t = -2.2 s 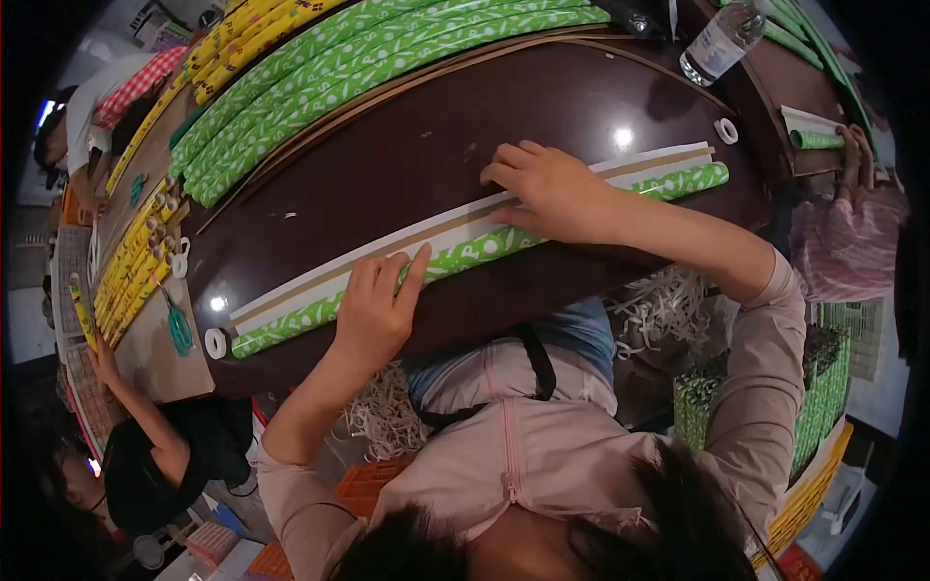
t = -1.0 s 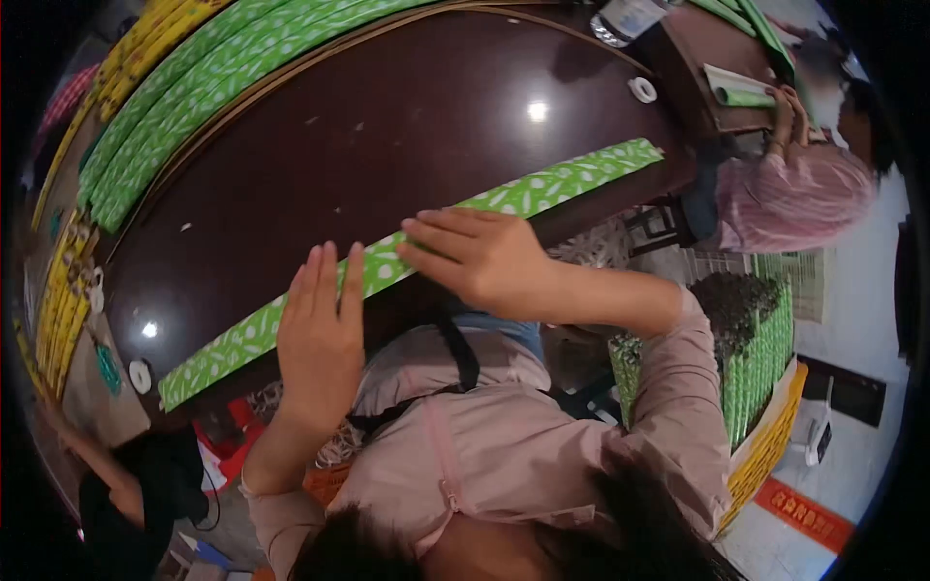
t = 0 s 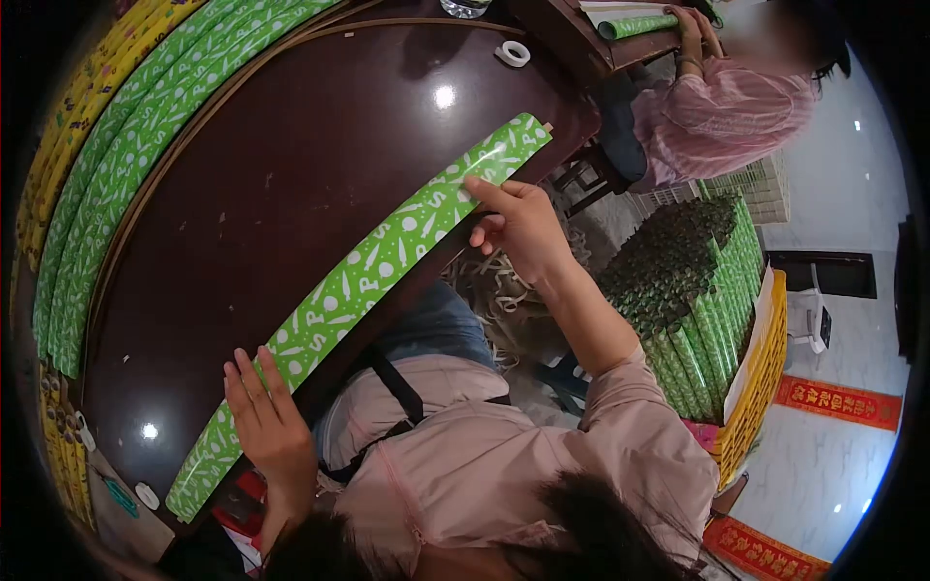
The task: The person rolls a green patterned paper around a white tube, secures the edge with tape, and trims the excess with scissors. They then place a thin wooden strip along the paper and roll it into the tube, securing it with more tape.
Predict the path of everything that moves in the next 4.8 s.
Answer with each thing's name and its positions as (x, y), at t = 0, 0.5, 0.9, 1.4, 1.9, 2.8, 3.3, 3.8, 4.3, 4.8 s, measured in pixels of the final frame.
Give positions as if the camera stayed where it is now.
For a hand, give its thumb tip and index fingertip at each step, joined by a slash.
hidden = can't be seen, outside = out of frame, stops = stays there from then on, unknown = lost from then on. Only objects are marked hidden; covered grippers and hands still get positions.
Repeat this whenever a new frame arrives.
green patterned paper roll: (349, 288) (355, 279) (354, 270) (372, 260) (342, 263) (278, 323) (319, 279) (334, 263) (342, 254) (331, 255)
left hand: (262, 384)/(258, 347) (253, 397)/(251, 340) (248, 391)/(248, 339) (252, 387)/(248, 341) (238, 383)/(236, 333) (241, 385)/(243, 344) (241, 382)/(246, 345) (239, 385)/(249, 345) (235, 387)/(246, 342) (230, 380)/(241, 337)
right hand: (473, 178)/(466, 200) (475, 190)/(466, 201) (518, 205)/(484, 197) (528, 146)/(514, 164) (569, 157)/(564, 139) (475, 159)/(427, 167) (500, 150)/(466, 138) (538, 118)/(531, 92) (513, 119)/(513, 133) (508, 115)/(510, 125)

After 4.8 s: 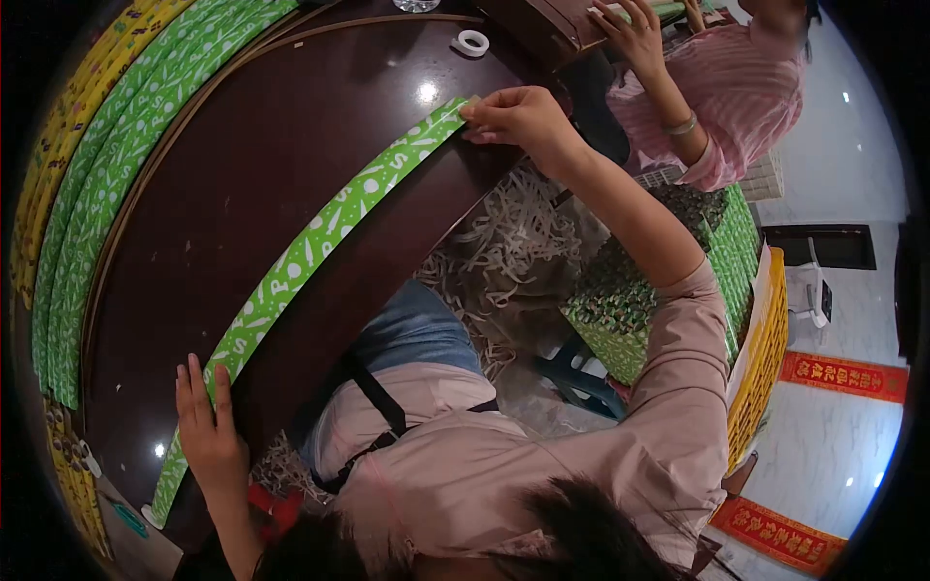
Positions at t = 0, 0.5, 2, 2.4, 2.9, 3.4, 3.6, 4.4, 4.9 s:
right hand: (464, 110)/(468, 120) (470, 116)/(488, 109) (512, 164)/(471, 120) (465, 91)/(482, 81) (445, 123)/(475, 80) (467, 117)/(479, 74) (462, 114)/(472, 75) (465, 104)/(469, 74) (484, 101)/(484, 70)

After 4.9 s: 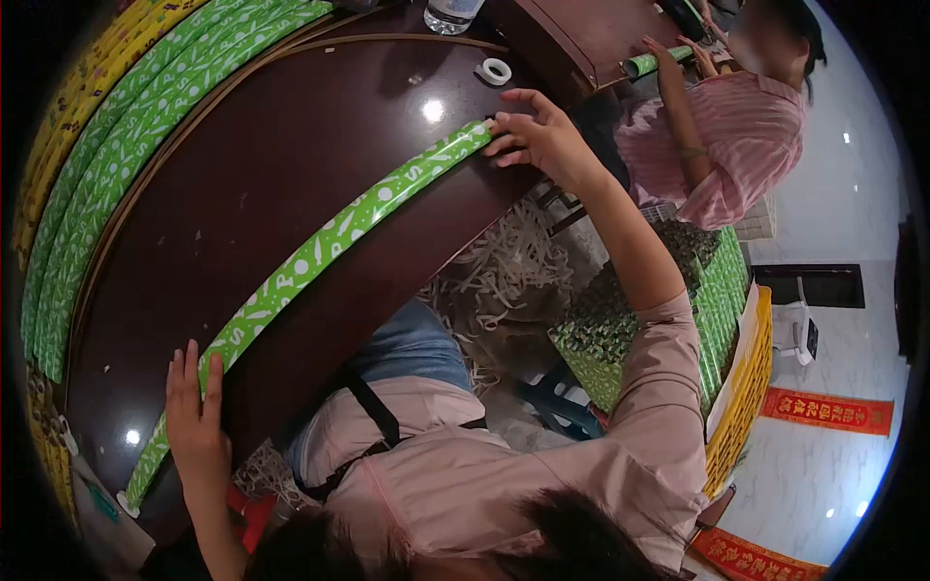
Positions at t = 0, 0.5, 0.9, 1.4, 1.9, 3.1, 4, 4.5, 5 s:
green patterned paper roll: (295, 273) (263, 306) (249, 320) (246, 325) (221, 354) (180, 413) (190, 409) (187, 410) (203, 390)
left hand: (193, 410)/(213, 353) (198, 400)/(214, 353) (201, 401)/(214, 354) (204, 400)/(214, 354) (209, 399)/(190, 354) (147, 459)/(120, 454) (132, 439)/(95, 431) (150, 452)/(116, 443) (170, 439)/(114, 438)
right hand: (502, 130)/(504, 99) (390, 236)/(325, 213) (376, 254)/(316, 262) (333, 306)/(262, 307) (284, 319)/(218, 335) (280, 312)/(235, 343) (300, 283)/(248, 330) (258, 360)/(199, 363) (222, 441)/(179, 457)

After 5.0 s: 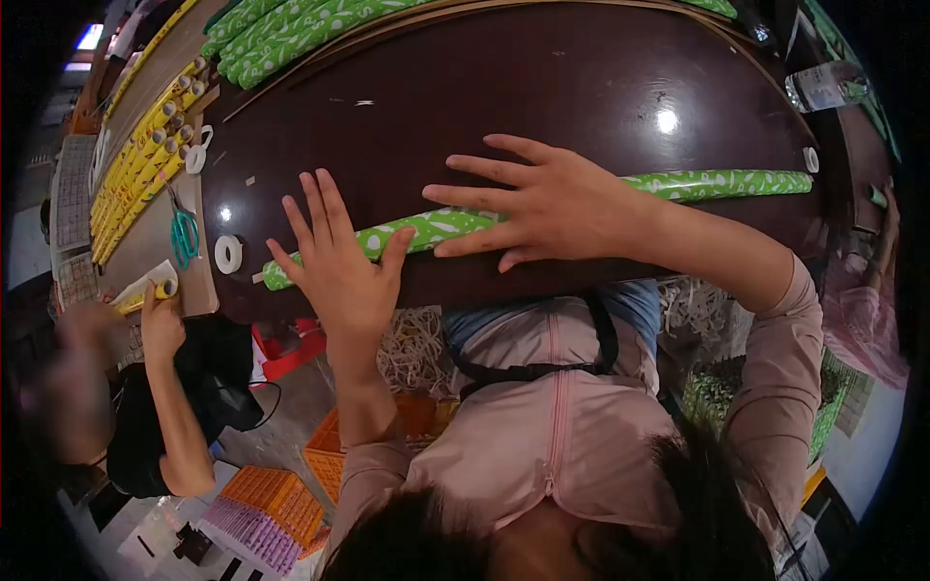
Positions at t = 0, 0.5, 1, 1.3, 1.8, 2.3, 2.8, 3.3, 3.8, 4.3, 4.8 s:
green patterned paper roll: (538, 208) (536, 209) (537, 215) (557, 207) (598, 198) (635, 198) (551, 202) (628, 200) (760, 206) (731, 198) (761, 204)
left hand: (404, 223)/(319, 173) (388, 233)/(305, 179) (283, 253)/(230, 227) (443, 201)/(386, 155) (453, 206)/(389, 155) (450, 206)/(388, 155) (285, 254)/(247, 231) (327, 232)/(277, 207) unknown
right hand: (502, 267)/(436, 249) (498, 285)/(427, 235) (501, 287)/(440, 259) (524, 303)/(480, 273) (599, 298)/(601, 197) (635, 279)/(664, 190) (574, 276)/(577, 182) (581, 274)/(586, 187) (684, 250)/(729, 173) (800, 192)/(842, 198) (766, 190)/(835, 199)

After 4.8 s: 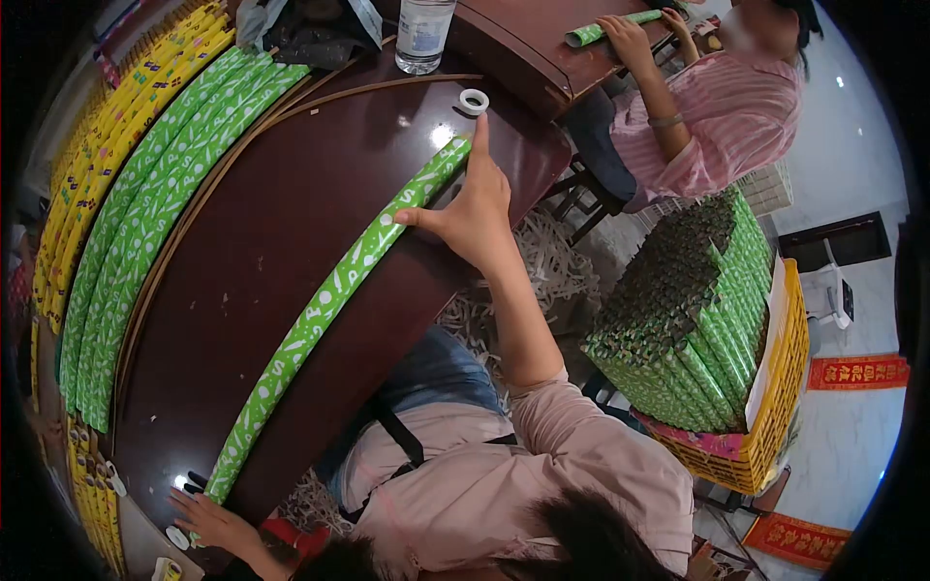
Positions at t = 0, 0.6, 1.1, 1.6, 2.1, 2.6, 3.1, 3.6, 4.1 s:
green patterned paper roll: (314, 315) (314, 314) (321, 316) (318, 319) (313, 336) (139, 262) (152, 237) stops
bunch of thin brown strips: (192, 209) (192, 209) (192, 209) (192, 209) (192, 209) (192, 209) (192, 209) (192, 209) (194, 246)
left hand: (194, 496)/(169, 490) (191, 493)/(169, 490) (190, 490)/(168, 486) (184, 489)/(164, 487) (218, 507)/(193, 485) (86, 416)/(74, 396) (82, 331)/(62, 312) unknown
right hand: (398, 220)/(491, 119) (450, 158)/(496, 104) (461, 169)/(487, 111) (493, 157)/(497, 110) (474, 144)/(497, 101) (275, 50)/(306, 12) (161, 321)/(147, 305) (186, 379)/(175, 369) (289, 129)/(285, 117)

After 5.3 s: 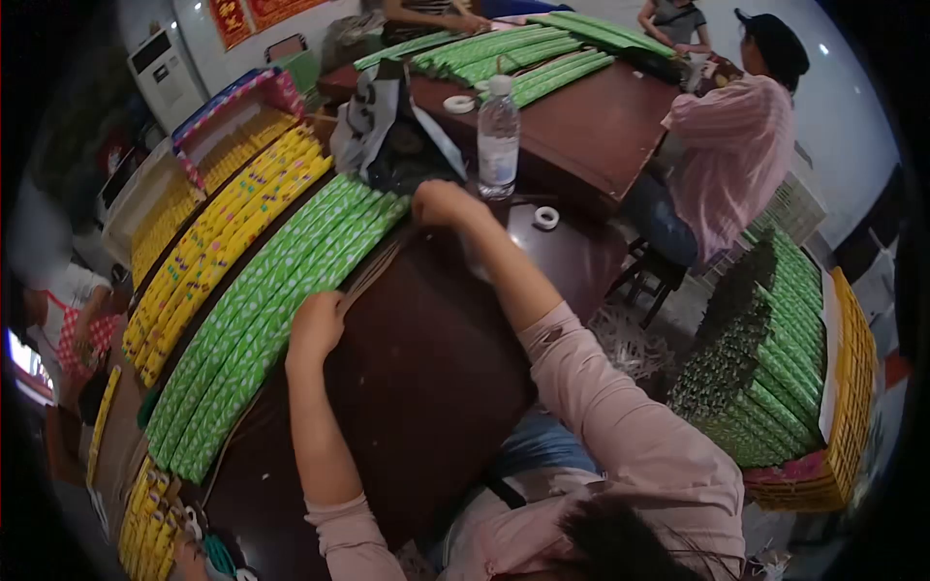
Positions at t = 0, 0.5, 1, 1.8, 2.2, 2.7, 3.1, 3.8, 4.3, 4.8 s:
green patterned paper roll with white flap: hidden hidden hidden (740, 165) (740, 165) (740, 165) (655, 195) (398, 214) (191, 385) (443, 539)
bunch of thin brown strips: (327, 322) (333, 314) (317, 340) stops
left hand: (337, 314)/(341, 296) (434, 418)/(437, 323) outside/(451, 479) outside/(436, 488) outside/(479, 477) outside/(545, 502) (559, 493)/(581, 425) (521, 404)/(520, 355) (265, 491)/(216, 497) (361, 541)/(353, 526)
right hand: (425, 220)/(422, 218) (349, 280)/(341, 275) (327, 447)/(325, 461) (330, 455)/(323, 460) (410, 418)/(395, 409) (665, 277)/(668, 264) (664, 192)/(629, 167) (367, 228)/(335, 178) (276, 193)/(320, 80) (544, 403)/(516, 373)

